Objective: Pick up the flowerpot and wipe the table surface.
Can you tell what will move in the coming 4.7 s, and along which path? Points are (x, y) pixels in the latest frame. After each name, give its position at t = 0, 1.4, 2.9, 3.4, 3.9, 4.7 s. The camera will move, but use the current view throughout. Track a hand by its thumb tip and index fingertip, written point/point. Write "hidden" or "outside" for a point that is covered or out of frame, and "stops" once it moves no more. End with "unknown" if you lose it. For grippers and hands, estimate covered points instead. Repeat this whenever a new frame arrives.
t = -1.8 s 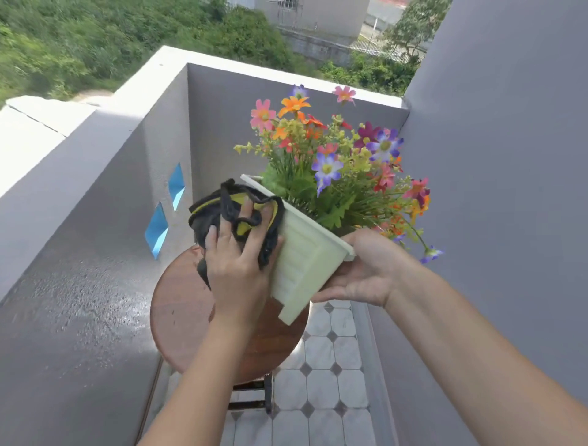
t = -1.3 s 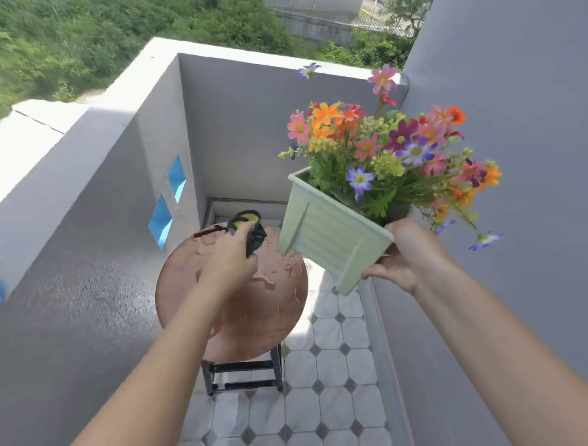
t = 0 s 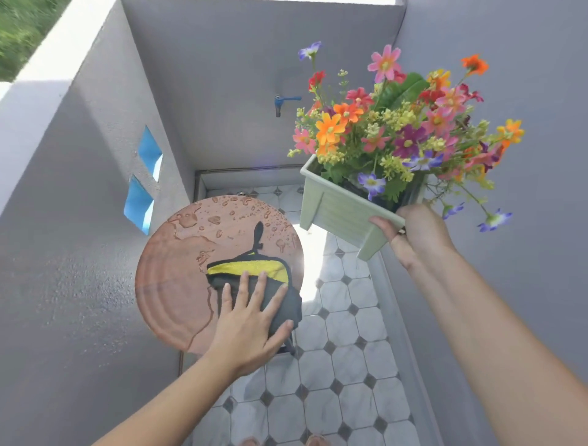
pale green flowerpot with colorful flowers: (372, 184) (365, 181) (395, 182) (396, 180) (396, 182) (394, 186)
black and yellow rag: (254, 290) (173, 249) (265, 310) (255, 288) (223, 336) (283, 285)
left hand: (291, 311)/(284, 277) (209, 244)/(165, 235) (250, 332)/(279, 287) (263, 263)/(241, 239) (243, 343)/(242, 319) (302, 291)/(309, 265)
right hand: (391, 213)/(396, 198) (382, 213)/(392, 188) (412, 213)/(423, 184) (415, 216)/(425, 190) (415, 215)/(428, 192) (413, 222)/(423, 193)

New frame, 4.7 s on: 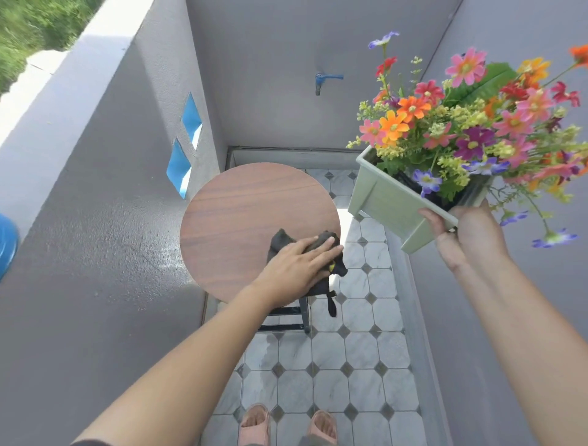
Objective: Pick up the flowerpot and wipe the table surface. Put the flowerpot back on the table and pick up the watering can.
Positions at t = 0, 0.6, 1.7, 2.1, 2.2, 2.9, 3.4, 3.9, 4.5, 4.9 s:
pale green flowerpot with colorful flowers: (430, 177) (432, 171) (429, 169) (427, 163) (424, 164) (424, 155) (449, 167) (439, 162) (396, 157) (272, 173)
black and yellow rag: (310, 262) (277, 233) (302, 288) (291, 182) (257, 173) (260, 286) (224, 189) (323, 260) (228, 220) (189, 215)
left hand: (328, 269)/(335, 246) (291, 239)/(293, 222) (319, 288)/(329, 282) (303, 171)/(301, 160) (273, 157)/(270, 148) (266, 305)/(274, 265) (233, 175)/(230, 163) (335, 277)/(349, 267) (222, 184)/(236, 186) (199, 198)/(198, 190)
right hand: (446, 213)/(459, 186) (449, 207)/(462, 181) (442, 199)/(460, 170) (444, 195)/(459, 163) (442, 193)/(459, 163) (443, 190)/(460, 162) (467, 202)/(485, 171) (459, 193)/(475, 165) (418, 185)/(430, 154) (317, 198)/(323, 162)

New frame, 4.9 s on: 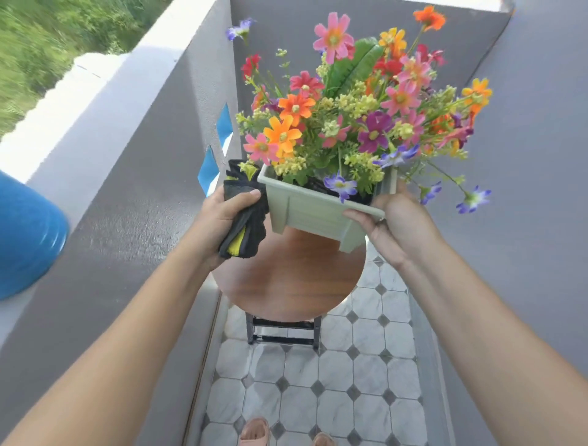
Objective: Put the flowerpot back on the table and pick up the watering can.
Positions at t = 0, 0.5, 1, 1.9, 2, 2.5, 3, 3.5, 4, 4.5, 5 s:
pale green flowerpot with colorful flowers: (333, 179) (297, 219) (302, 233) (301, 206) (300, 205) (297, 219) stops
black and yellow rag: (243, 211) (224, 250) (234, 243) (233, 225) (231, 226) (164, 279) outside outside outside outside outside
blue watering can: (26, 235) (26, 235) (26, 235) (26, 235) (26, 235) (26, 235) (26, 235) (26, 235) (26, 235) (26, 235) outside
left hand: (254, 197)/(254, 190) (239, 233)/(237, 223) (246, 225)/(245, 212) (246, 208)/(245, 196) (244, 211)/(242, 200) (171, 270)/(164, 258) outside outside outside outside outside
right hand: (364, 207)/(375, 174) (338, 233)/(342, 203) (346, 207)/(339, 203) (317, 218)/(347, 188) (316, 217)/(348, 190) (263, 326)/(284, 290) unknown

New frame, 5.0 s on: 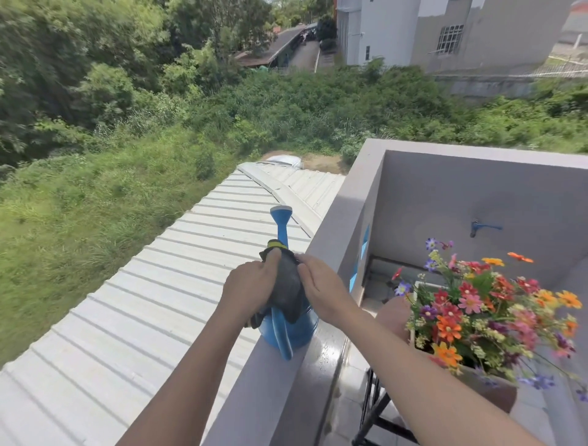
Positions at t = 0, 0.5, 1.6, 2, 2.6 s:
black and yellow rag: (283, 283) (280, 266) outside (568, 439) outside
blue watering can: (288, 317) (284, 300) outside (544, 429) (489, 445)
left hand: (277, 252)/(267, 277) (276, 251)/(264, 259) outside (568, 431)/(565, 440) outside
right hand: (299, 265)/(292, 258) (294, 268)/(298, 248) outside outside/(587, 440) outside

